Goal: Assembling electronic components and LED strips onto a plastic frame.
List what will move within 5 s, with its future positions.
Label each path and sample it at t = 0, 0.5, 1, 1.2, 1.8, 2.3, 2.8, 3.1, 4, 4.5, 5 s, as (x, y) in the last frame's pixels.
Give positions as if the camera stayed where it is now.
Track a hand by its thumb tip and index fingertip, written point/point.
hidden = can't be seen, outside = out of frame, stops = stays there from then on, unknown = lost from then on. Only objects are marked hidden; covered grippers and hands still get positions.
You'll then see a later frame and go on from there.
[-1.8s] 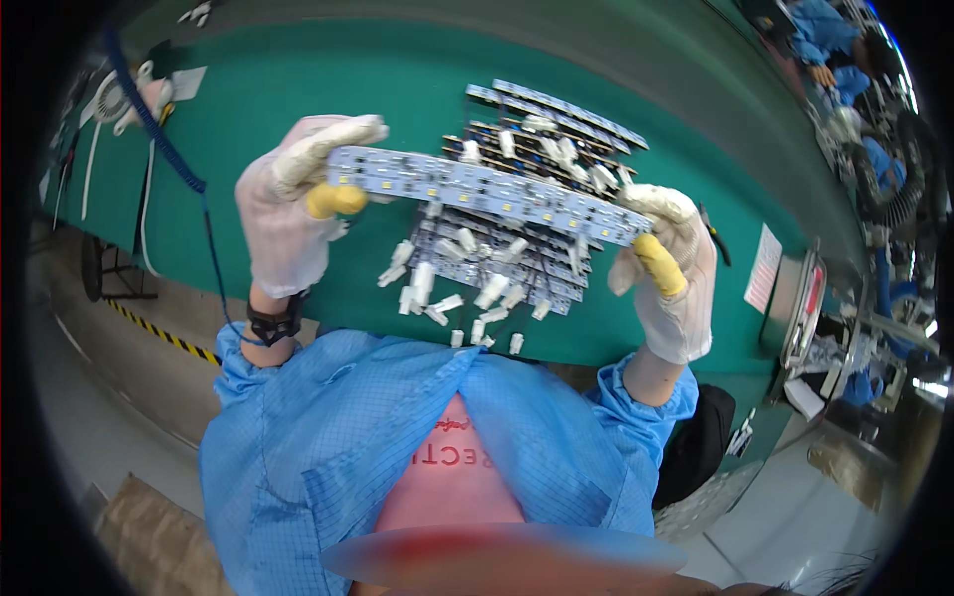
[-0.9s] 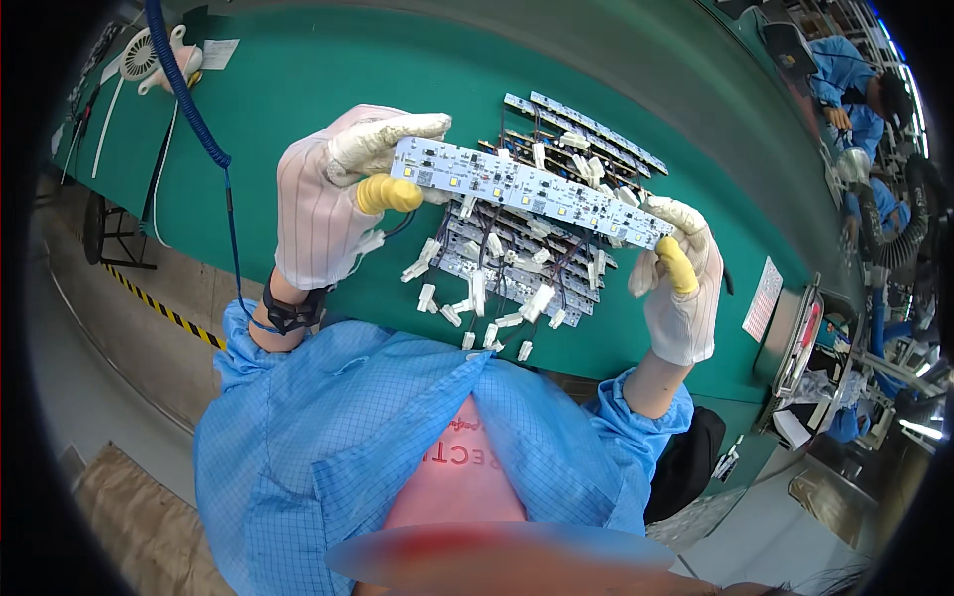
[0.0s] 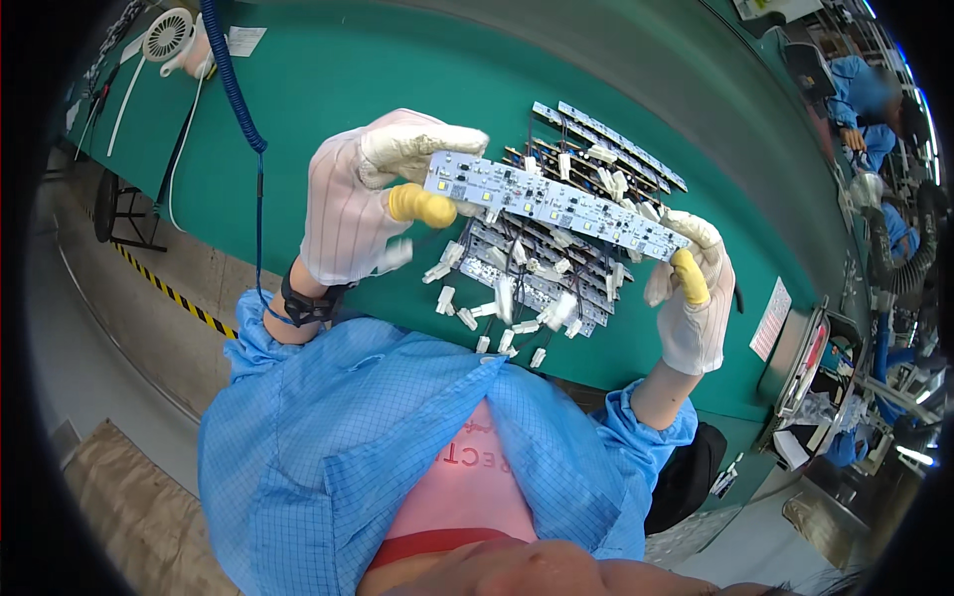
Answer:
long white LED strip board with wired connectors: (560, 203) (544, 194) (561, 195) (549, 193) (520, 177) (379, 74) stops
long white LED strip board with wired connectors: (625, 143) (625, 143) (625, 143) (625, 143) (625, 143) (649, 102) (579, 229) (592, 232) (573, 231) (588, 250) (586, 230)
left hand: (454, 201)/(466, 137) (435, 132)/(428, 92) (429, 151)/(434, 141) (419, 150)/(445, 118) (381, 82)/(413, 67) (371, 69)/(413, 53) (500, 210)/(521, 167) (498, 251)/(497, 176) (478, 214)/(471, 166) (486, 263)/(487, 191) (495, 241)/(503, 180)
right hand: (684, 248)/(669, 219) (669, 275)/(651, 228) (686, 244)/(658, 243) (682, 247)/(645, 248) (649, 244)/(662, 194) (688, 177)/(690, 164) (679, 255)/(675, 229) (704, 267)/(686, 237) (677, 268)/(665, 241) (688, 280)/(683, 250) (682, 267)/(679, 243)

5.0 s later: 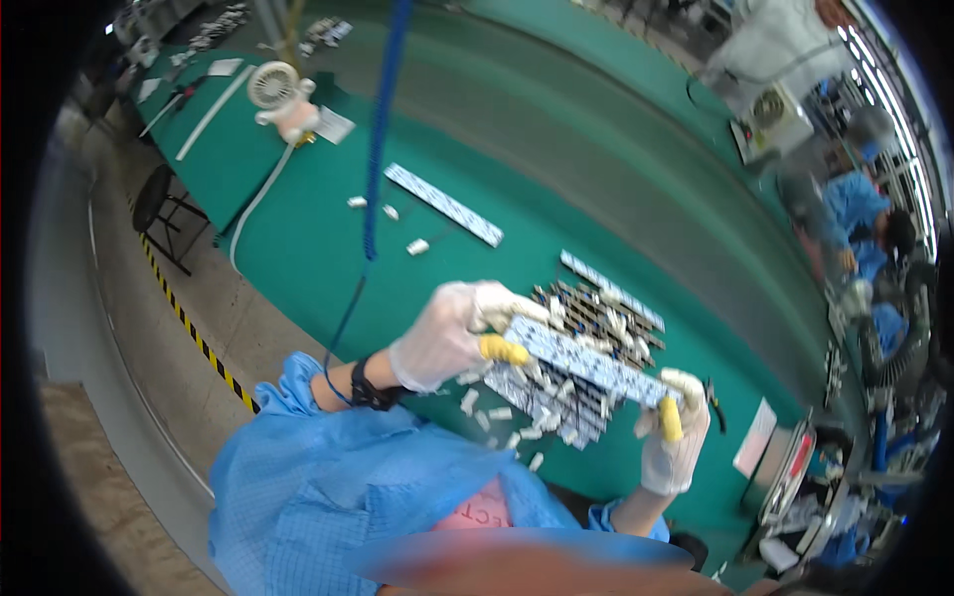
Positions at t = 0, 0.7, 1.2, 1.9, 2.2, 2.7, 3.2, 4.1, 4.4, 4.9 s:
long white LED strip board with wired connectors: (590, 362) (590, 336) (575, 327) (565, 358) (540, 379) (540, 426) (552, 423) (556, 405) (566, 397) (583, 380)
left hand: (524, 363)/(533, 318) (526, 315)/(543, 290) (514, 291)/(525, 283) (469, 310)/(486, 301) (444, 339)/(461, 319) (440, 401)/(465, 365) (456, 401)/(480, 378) (464, 368)/(486, 353) (475, 357)/(496, 338) (506, 333)/(521, 313)
right hand: (664, 392)/(664, 374) (658, 372)/(655, 354) (651, 364)/(638, 347) (717, 481)/(779, 369) unknown

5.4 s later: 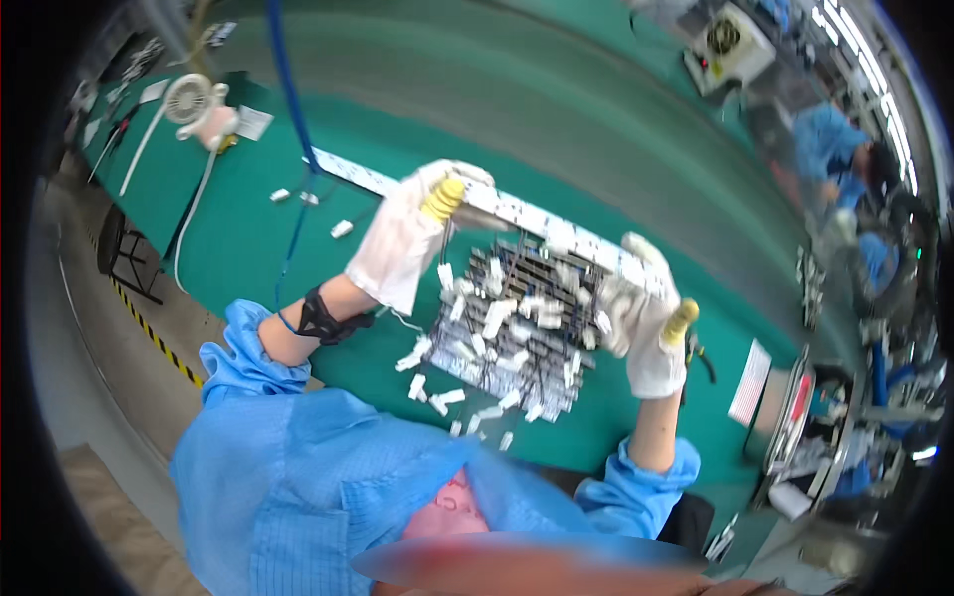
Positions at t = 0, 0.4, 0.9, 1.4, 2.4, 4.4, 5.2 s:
long white LED strip board with wired connectors: (555, 229) (547, 275) (559, 275) (563, 290) (549, 292) (538, 261) (548, 269)
left hand: (464, 186)/(483, 187) (473, 267)/(475, 221) (469, 273)/(481, 244) (478, 296)/(477, 247) (456, 254)/(465, 223) (455, 228)/(468, 189) (446, 207)/(459, 202)
right hand: (691, 302)/(633, 244) (634, 308)/(635, 280) (664, 305)/(646, 270) (669, 316)/(661, 290) (647, 337)/(651, 310) (639, 313)/(635, 283) (663, 303)/(629, 313)

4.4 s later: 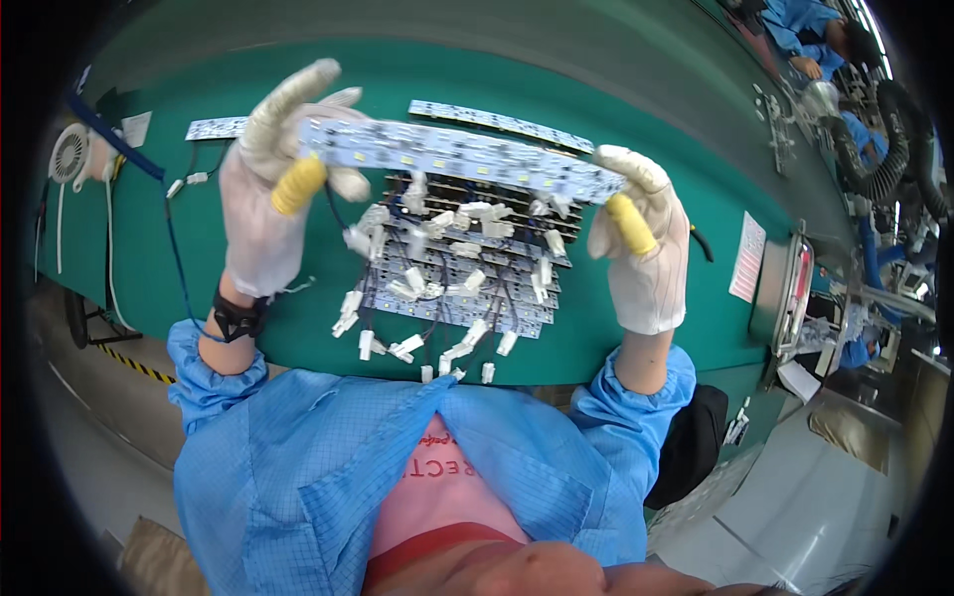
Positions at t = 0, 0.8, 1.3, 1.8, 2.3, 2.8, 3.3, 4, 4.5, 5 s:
long white LED strip board with wired connectors: (465, 155) (483, 161) (265, 102) (256, 107) stops
long white LED strip board with wired connectors: (504, 124) (504, 124) (504, 124) (547, 45) (459, 179) (482, 176) (476, 174) (466, 174) (459, 170) (466, 164)
left hand: (326, 151)/(347, 93) (326, 125)/(353, 112) (187, 102)/(205, 80) (268, 90)/(373, 79) (327, 145)/(397, 142) (374, 227)/(372, 146) (344, 175)/(358, 131) (326, 139)/(341, 104) (338, 188)/(343, 111) (341, 146)/(347, 92)
right hand: (615, 199)/(602, 159) (644, 182)/(601, 197) (620, 140)/(621, 115) (641, 141)/(627, 136) (599, 182)/(580, 161) (635, 194)/(613, 164) (623, 216)/(614, 182) (624, 240)/(598, 184) (610, 209)/(601, 173) (601, 226)/(596, 182)

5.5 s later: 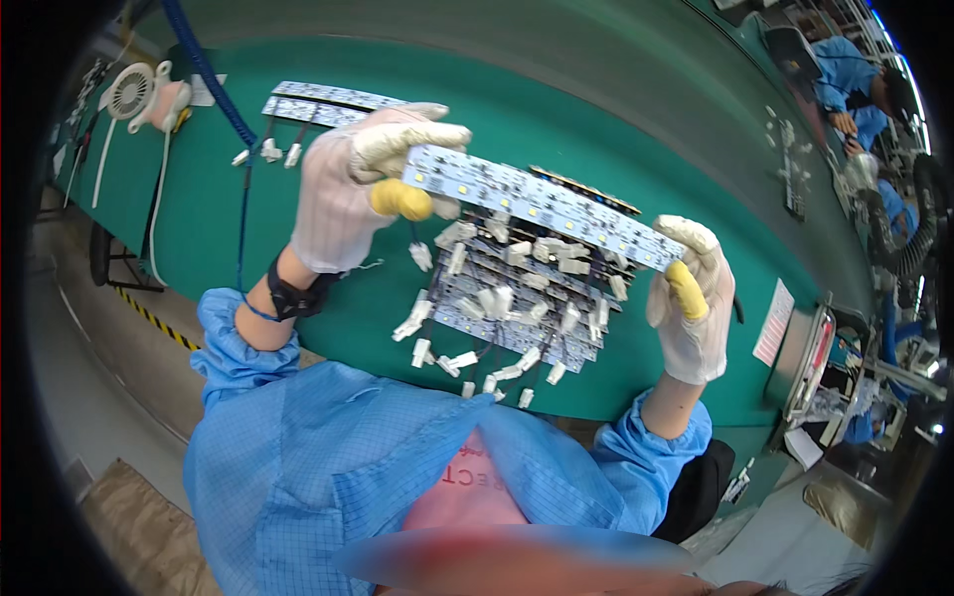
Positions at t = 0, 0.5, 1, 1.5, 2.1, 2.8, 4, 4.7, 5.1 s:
long white LED strip board with wired connectors: (549, 203) (542, 198) (540, 195) (538, 190) (537, 183) (376, 91) stops
short white LED strip board with wired connectors: hidden hidden hidden hidden hidden (584, 189) (565, 237) (552, 234) (558, 229)
left hand: (436, 201)/(455, 133) (423, 187)/(446, 124) (436, 135)/(438, 102) (419, 158)/(435, 139) (416, 132)/(438, 110) (294, 66)/(304, 57) (486, 267)/(490, 189) (471, 231)/(486, 174) (466, 202)/(474, 165)
right hand: (671, 259)/(663, 227) (665, 258)/(664, 219) (657, 286)/(651, 228) (680, 232)/(652, 219) (684, 232)/(642, 240) (642, 211)/(641, 193) (647, 267)/(641, 225) (635, 281)/(635, 232) (636, 290)/(631, 231)

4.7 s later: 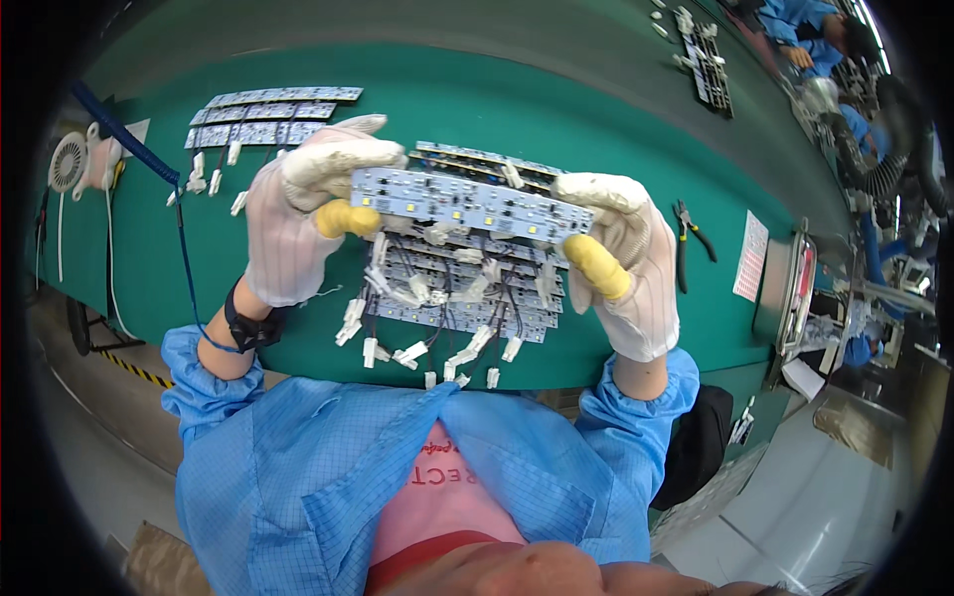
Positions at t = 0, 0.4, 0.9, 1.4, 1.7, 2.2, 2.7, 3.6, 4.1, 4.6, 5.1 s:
short white LED strip board with wired connectors: (471, 204) (466, 197) (475, 194) (475, 187) (467, 190) (470, 184) (258, 79) outside stops
bunch of LED strip boards with connectors: (705, 66) (705, 66) (705, 66) (705, 66) (705, 66) (705, 66) (705, 66) (705, 66) (657, 1) (507, 111) (512, 125)
left hand: (379, 219)/(390, 156) (372, 190)/(382, 150) (384, 220)/(391, 147) (390, 184)/(390, 124) (379, 222)/(399, 155) (370, 181)/(375, 146) (225, 80)/(233, 61) (351, 9)/outside (422, 357)/(510, 290) (426, 258)/(458, 185) (383, 191)/(419, 170)
right hand: (570, 237)/(568, 184) (572, 247)/(563, 184) (571, 238)/(568, 183) (566, 238)/(564, 179) (571, 194)/(556, 165) (569, 217)/(550, 194) (587, 221)/(581, 154) (636, 71)/(707, 37) (651, 62)/(655, 36) (553, 180)/(525, 132) (579, 138)/(579, 106)

